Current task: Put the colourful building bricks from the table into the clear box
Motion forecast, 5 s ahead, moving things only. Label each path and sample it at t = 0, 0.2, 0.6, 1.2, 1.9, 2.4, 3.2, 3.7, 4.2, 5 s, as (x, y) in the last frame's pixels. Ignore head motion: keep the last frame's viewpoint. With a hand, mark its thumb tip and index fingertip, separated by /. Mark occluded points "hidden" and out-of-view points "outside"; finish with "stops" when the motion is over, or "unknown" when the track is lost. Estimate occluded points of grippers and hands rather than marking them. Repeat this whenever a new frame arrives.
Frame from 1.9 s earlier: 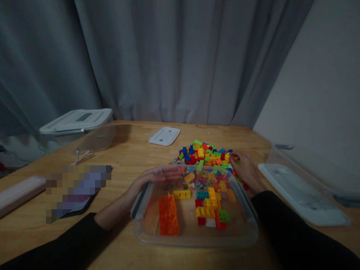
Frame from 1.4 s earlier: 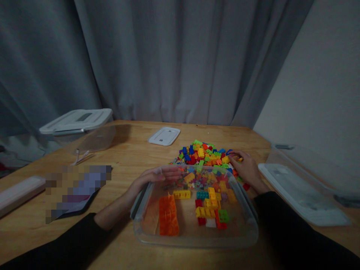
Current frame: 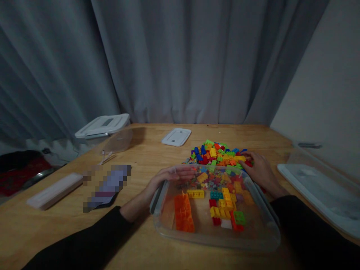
wide yellow brick: (240, 158) (242, 158) (239, 155) (214, 171) (207, 205) (206, 209) stops
right hand: (242, 161)/(242, 155) (242, 160)/(243, 154) (242, 155)/(245, 151) (218, 169)/(215, 162) (209, 198)/(208, 196) (219, 157)/(217, 159) (259, 158)/(258, 158) (258, 158)/(256, 154) (259, 160)/(256, 155) (262, 157)/(256, 151)

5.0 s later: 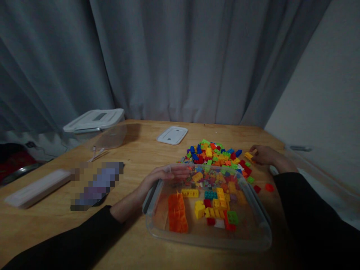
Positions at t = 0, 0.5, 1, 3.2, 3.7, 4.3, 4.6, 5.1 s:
long narrow yellow brick: (250, 154) (218, 164) (206, 203) (199, 197) (195, 208) stops
right hand: (255, 158)/(249, 152) (227, 167)/(219, 158) (215, 204)/(206, 202) (211, 196)/(201, 195) (218, 161)/(213, 162) (240, 144)/(241, 147) (247, 153)/(247, 155) (252, 161)/(252, 161)

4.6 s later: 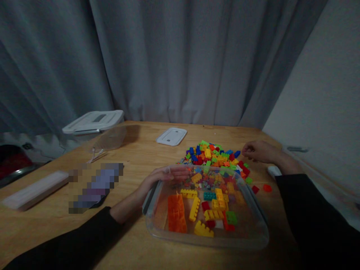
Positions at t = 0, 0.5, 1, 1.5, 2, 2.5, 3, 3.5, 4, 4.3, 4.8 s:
lime green brick: (246, 165) (246, 165) (246, 165) (246, 164) (246, 165) (247, 165) (246, 163) (232, 158) (225, 170) (225, 171) (224, 177)
right hand: (245, 154)/(245, 156) (250, 162)/(250, 161) (250, 164)/(249, 162) (252, 165)/(247, 163) (252, 165)/(247, 162) (252, 165)/(247, 163) (251, 161)/(246, 159) (237, 155)/(235, 155) (228, 165)/(224, 163) (229, 169)/(223, 166) (227, 175)/(219, 172)

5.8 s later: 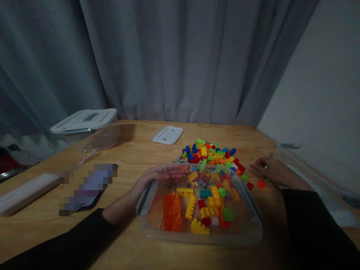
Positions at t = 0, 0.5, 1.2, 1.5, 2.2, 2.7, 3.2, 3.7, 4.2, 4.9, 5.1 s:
small orange brick: (262, 184) (258, 183) (256, 173) (246, 158) (226, 161) (221, 173) (217, 186) (205, 190) stops
right hand: (251, 166)/(257, 171) (256, 182)/(257, 179) (257, 175)/(253, 169) (244, 160)/(244, 156) (230, 162)/(227, 160) (224, 174)/(221, 171) (223, 175)/(220, 169) (232, 159)/(230, 156) (227, 167)/(224, 160) (227, 166)/(223, 161) (229, 166)/(225, 164)

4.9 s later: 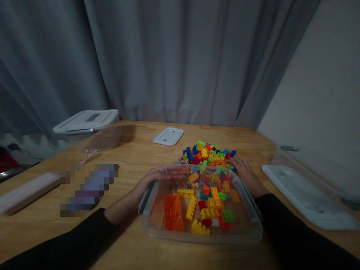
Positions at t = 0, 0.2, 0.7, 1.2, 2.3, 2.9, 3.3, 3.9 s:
orange brick: hidden hidden hidden hidden (228, 160) (228, 164) (228, 172) (219, 189)
right hand: (228, 168)/(224, 163) (230, 168)/(226, 166) (230, 167)/(227, 167) (230, 168)/(228, 164) (232, 161)/(231, 162) (234, 165)/(231, 164) (233, 170)/(230, 170) (236, 165)/(234, 165)

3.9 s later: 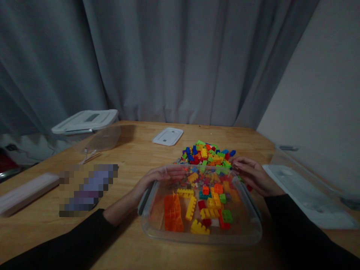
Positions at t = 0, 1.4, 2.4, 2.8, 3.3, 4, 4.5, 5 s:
long blue brick: hidden hidden hidden hidden hidden (235, 162) (231, 172) (214, 201)
right hand: (236, 165)/(234, 164) (233, 170)/(232, 165) (235, 171)/(232, 166) (236, 175)/(231, 168) (235, 170)/(231, 165) (239, 165)/(236, 157) (234, 173)/(231, 165) (234, 169)/(232, 165)

